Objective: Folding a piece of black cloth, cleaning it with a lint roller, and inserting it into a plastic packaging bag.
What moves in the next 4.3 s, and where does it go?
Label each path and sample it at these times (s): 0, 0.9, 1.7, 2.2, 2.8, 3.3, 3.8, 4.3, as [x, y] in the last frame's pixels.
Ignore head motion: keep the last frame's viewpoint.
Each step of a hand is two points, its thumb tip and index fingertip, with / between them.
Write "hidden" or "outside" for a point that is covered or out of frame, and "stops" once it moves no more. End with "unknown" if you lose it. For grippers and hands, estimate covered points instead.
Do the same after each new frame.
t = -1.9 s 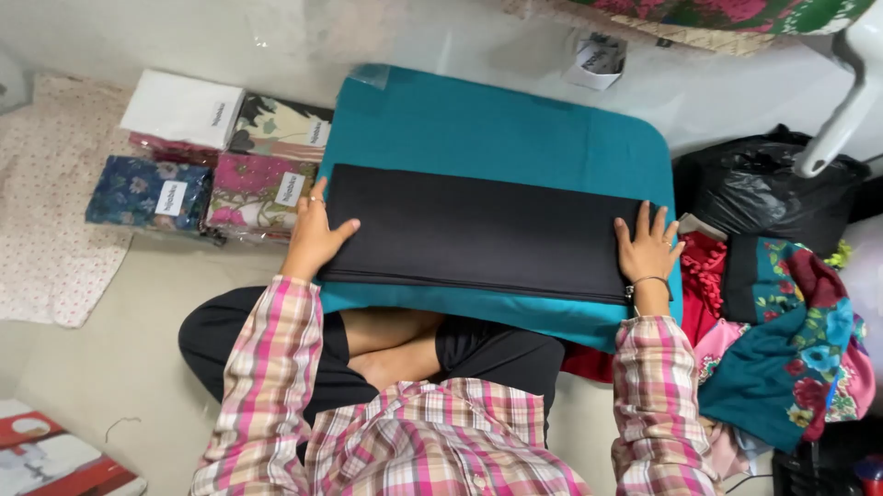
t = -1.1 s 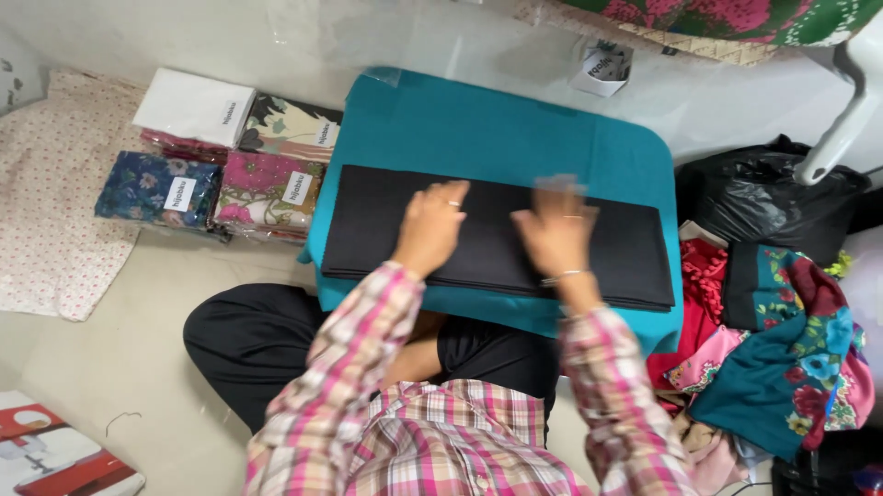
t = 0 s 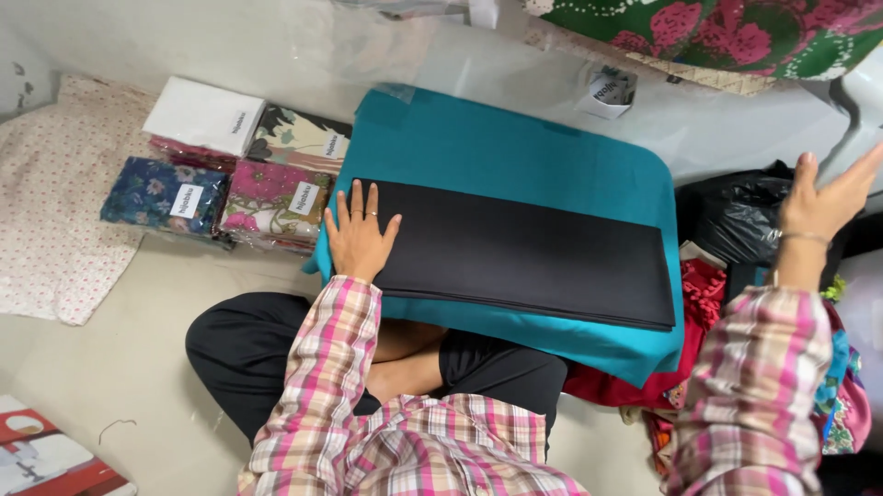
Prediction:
white lint roller: [858, 131] [397, 195] [413, 210] [431, 286] [469, 247] [498, 214] [512, 282] [560, 205]
left hand: [398, 217]/[371, 184] [360, 208]/[350, 178] [382, 217]/[376, 180] [390, 217]/[393, 192] [405, 226]/[395, 196] stops
right hand: [811, 153]/outside [416, 249]/[411, 209] [418, 267]/[422, 228] [438, 351]/[438, 309] [464, 304]/[476, 266] [494, 262]/[506, 227] [510, 345]/[521, 303] [549, 250]/[564, 218]

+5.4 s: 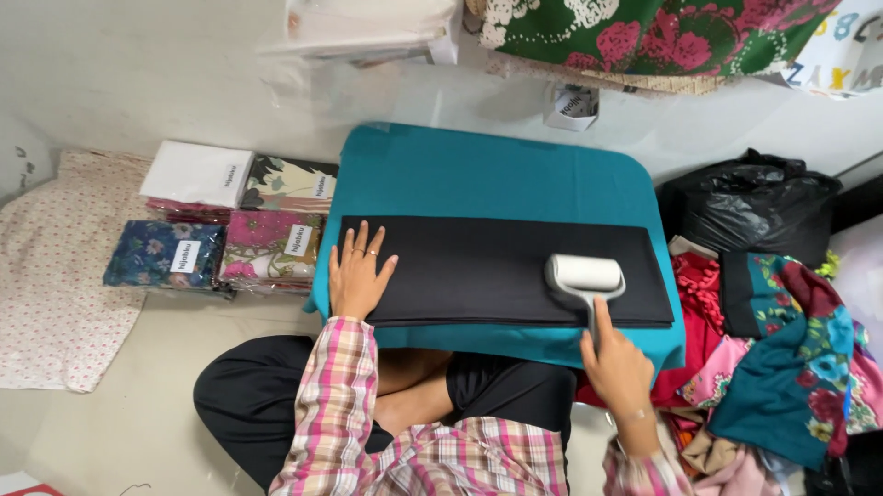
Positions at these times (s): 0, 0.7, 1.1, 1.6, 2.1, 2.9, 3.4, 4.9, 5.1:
white lint roller: [586, 281] [622, 255] [627, 280] [630, 286] [616, 241] [593, 242] [530, 272] [392, 249] [400, 265]
left hand: [395, 258]/[382, 230] [396, 260]/[382, 230] [394, 260]/[382, 231] [394, 260]/[382, 231] [394, 259]/[382, 231] [395, 260]/[383, 232] [395, 260]/[382, 232] [376, 264]/[362, 220] [361, 255]/[361, 217]
right hand: [586, 336]/[596, 300] [613, 304]/[627, 272] [626, 333]/[637, 301] [631, 341]/[638, 305] [619, 284]/[626, 253] [590, 285]/[601, 253] [540, 328]/[542, 290] [409, 304]/[404, 262] [416, 323]/[411, 280]

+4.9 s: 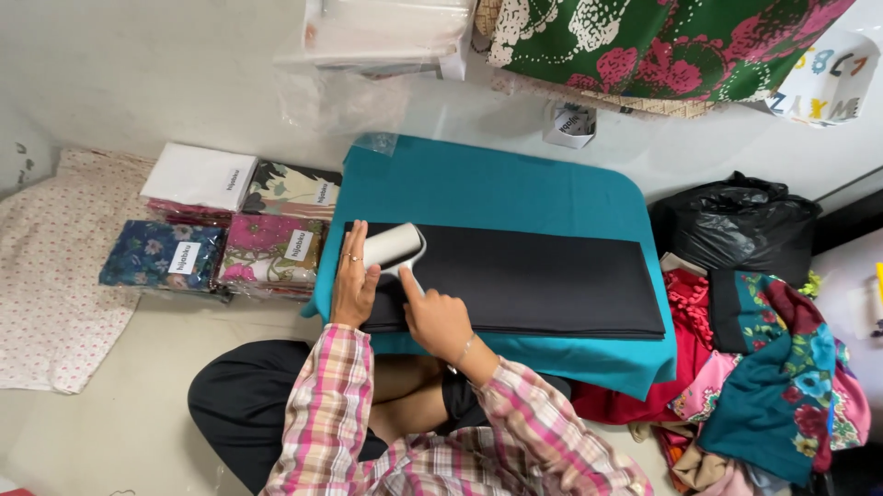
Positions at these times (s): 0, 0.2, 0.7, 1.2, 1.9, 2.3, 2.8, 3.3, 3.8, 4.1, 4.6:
black folded cloth: [499, 281] [499, 281] [499, 281] [499, 281] [499, 281] [499, 281] [497, 282] [522, 279] [496, 277] stops
white lint roller: [395, 254] [401, 269] [493, 269] [553, 314] [805, 107] [801, 124] [801, 124] [801, 124] [801, 116] [751, 126] [390, 234]
left hand: [378, 267]/[365, 225] [364, 258]/[364, 222] [410, 278]/[391, 238] [410, 280]/[391, 238] [410, 282]/[391, 241] [424, 340]/[430, 294] [352, 318]/[370, 306] [342, 205]/[343, 201] [410, 270]/[402, 234] [370, 247]/[367, 219] [356, 250]/[351, 216]
right hand: [408, 308]/[405, 267] [414, 327]/[411, 285] [506, 323]/[505, 281] [569, 369]/[570, 327] [780, 156]/[815, 125] [726, 218]/[730, 195] [618, 329]/[600, 307] [704, 245]/[706, 238] [749, 174]/[812, 140] [723, 200]/[779, 168] [410, 290]/[405, 247]

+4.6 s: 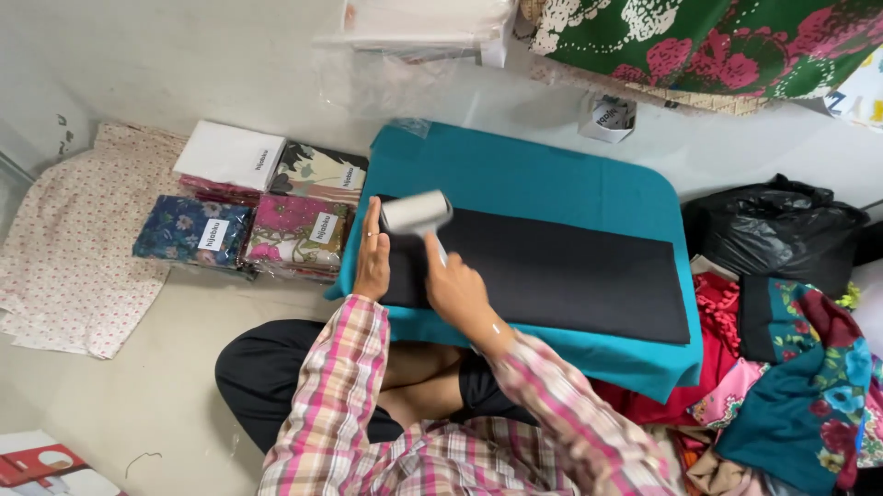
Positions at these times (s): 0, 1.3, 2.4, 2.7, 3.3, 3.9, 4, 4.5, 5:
white lint roller: [418, 220] [509, 239] [592, 326] [649, 261] [652, 285] [651, 333] [654, 311] [621, 312] [597, 260]
left hand: [382, 234]/[379, 200] [431, 257]/[422, 223] stops
right hand: [433, 277]/[431, 234] [506, 294]/[521, 256] [586, 388]/[603, 345] [632, 305]/[650, 277] [634, 333]/[654, 305] [638, 391]/[654, 356] [641, 363]/[657, 330] [611, 359]/[625, 330] [587, 301]/[601, 277]

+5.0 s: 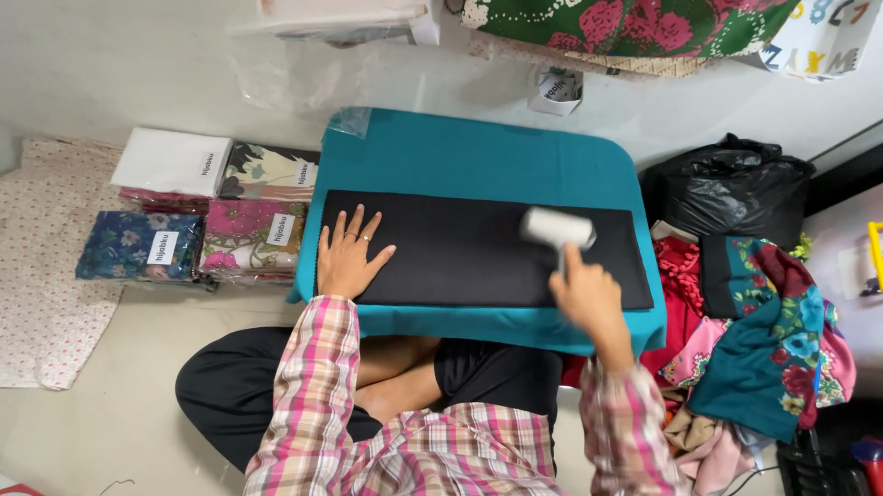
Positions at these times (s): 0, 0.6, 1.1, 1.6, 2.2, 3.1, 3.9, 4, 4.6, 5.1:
white lint roller: [559, 234] [494, 206] [460, 238] [395, 259] [398, 284] [510, 243] [645, 214] [752, 145] [794, 76] [794, 76]
left hand: [393, 248]/[379, 215] [385, 241]/[375, 216] [379, 236]/[373, 215] [344, 238]/[356, 205] [337, 235]/[358, 206] [399, 252]/[380, 216] [394, 251]/[378, 214] [394, 252]/[378, 215] [391, 224]/[380, 193] [370, 218]/[367, 199]
right hand: [555, 276]/[567, 251] [492, 257]/[503, 219] [465, 298]/[473, 256] [408, 326]/[406, 280] [416, 349]/[408, 306] [511, 302]/[521, 262] [643, 254]/[670, 237] [719, 205]/[773, 175] [799, 130]/[785, 131] [602, 226]/[603, 200]

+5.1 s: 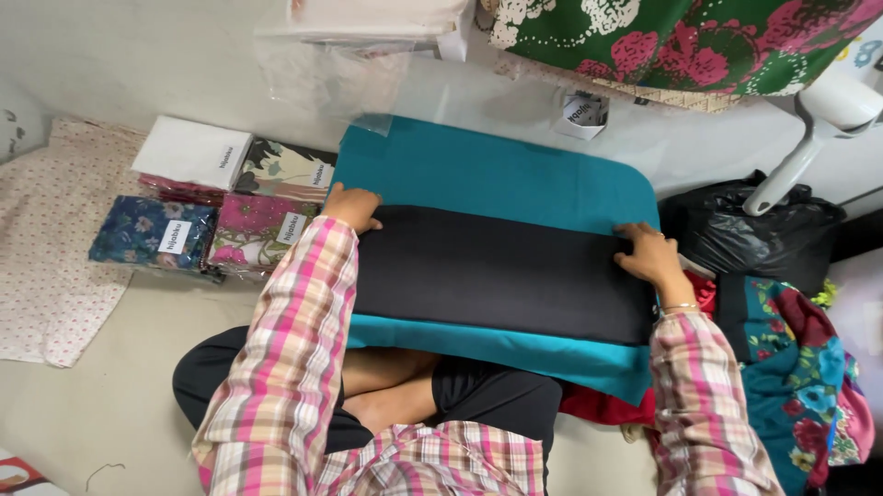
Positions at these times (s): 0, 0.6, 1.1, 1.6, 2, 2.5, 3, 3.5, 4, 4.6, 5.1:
black folded cloth: [499, 273] [515, 223] [483, 281] [484, 277] [411, 269] [401, 269] [399, 264] [405, 262] [401, 261] [495, 217] [488, 262]
white lint roller: [831, 117] [831, 117] [831, 117] [831, 117] [831, 117] [831, 117] [831, 117] [831, 117] [831, 117] [831, 117] [805, 148]
left hand: [378, 225]/[378, 207] [310, 184]/[329, 170] [363, 289]/[356, 268] [513, 321]/[522, 285] [347, 229]/[373, 227] [336, 255]/[338, 245] [331, 265]/[299, 221] [426, 324]/[427, 291] [347, 295]/[355, 286] [428, 249]/[422, 249] [417, 267]/[404, 253]
right hand: [614, 255]/[617, 228] [739, 247]/[754, 232] [666, 342]/[655, 327] [632, 295]/[635, 294] [443, 305]/[434, 253] [477, 259]/[485, 225] [434, 274]/[454, 237] [485, 229]/[490, 226] [462, 271]/[466, 237] [566, 244]/[584, 199] [753, 183]/[821, 160]

